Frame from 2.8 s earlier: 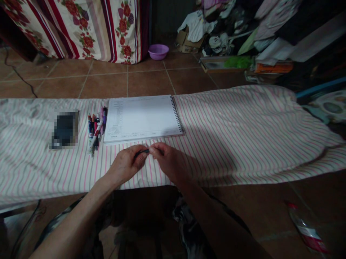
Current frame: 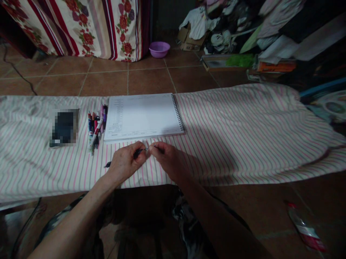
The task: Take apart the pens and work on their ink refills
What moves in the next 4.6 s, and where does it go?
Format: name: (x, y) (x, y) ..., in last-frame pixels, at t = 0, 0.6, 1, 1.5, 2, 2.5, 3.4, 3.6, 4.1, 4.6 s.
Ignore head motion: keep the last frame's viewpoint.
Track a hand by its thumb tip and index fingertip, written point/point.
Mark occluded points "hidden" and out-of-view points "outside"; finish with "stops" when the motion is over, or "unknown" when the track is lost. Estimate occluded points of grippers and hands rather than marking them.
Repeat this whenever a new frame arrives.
right hand: (152, 148)/(149, 152) (151, 147)/(149, 150) (151, 146)/(149, 148) (151, 147)/(148, 148) (151, 145)/(148, 144) (149, 146)/(147, 147) (158, 143)/(158, 139) (161, 139)/(160, 141) (160, 142)/(157, 139) (156, 147)/(155, 145)

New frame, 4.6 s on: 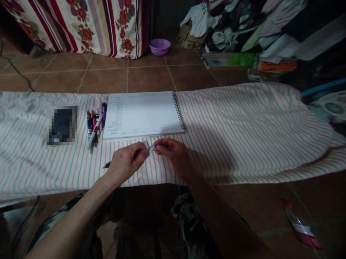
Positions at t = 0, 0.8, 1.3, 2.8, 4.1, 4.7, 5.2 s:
right hand: (157, 146)/(156, 144) (156, 146)/(155, 144) (155, 147)/(153, 146) (152, 150)/(150, 150) (150, 149)/(150, 155) (150, 148)/(148, 146) (150, 148)/(153, 153)

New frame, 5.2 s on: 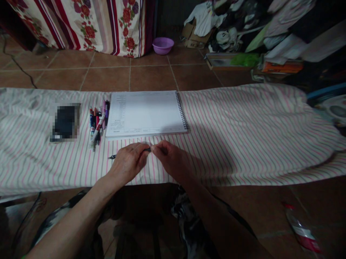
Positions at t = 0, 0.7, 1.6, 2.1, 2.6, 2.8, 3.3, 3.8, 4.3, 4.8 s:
right hand: (153, 147)/(155, 153) (154, 148)/(154, 152) (153, 147)/(150, 145) (154, 144)/(157, 154) (152, 147)/(150, 144) (152, 146)/(151, 148) (151, 147)/(151, 146) (151, 146)/(151, 151) (151, 146)/(149, 144) (150, 144)/(150, 147)

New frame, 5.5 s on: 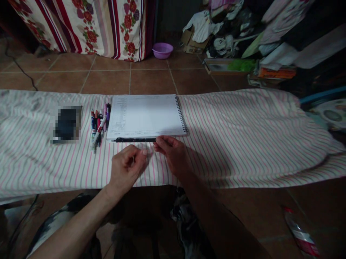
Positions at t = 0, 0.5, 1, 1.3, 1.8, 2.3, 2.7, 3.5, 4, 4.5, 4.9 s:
left hand: (147, 151)/(145, 159) (141, 143)/(143, 144) (139, 143)/(141, 143) (139, 143)/(141, 144) (137, 143)/(139, 142) stops
right hand: (158, 139)/(157, 140) (153, 143)/(153, 144) (155, 141)/(150, 141) (155, 141)/(154, 143) (157, 138)/(154, 137) (155, 141)/(154, 138) (155, 140)/(154, 145) (153, 141)/(152, 143) stops

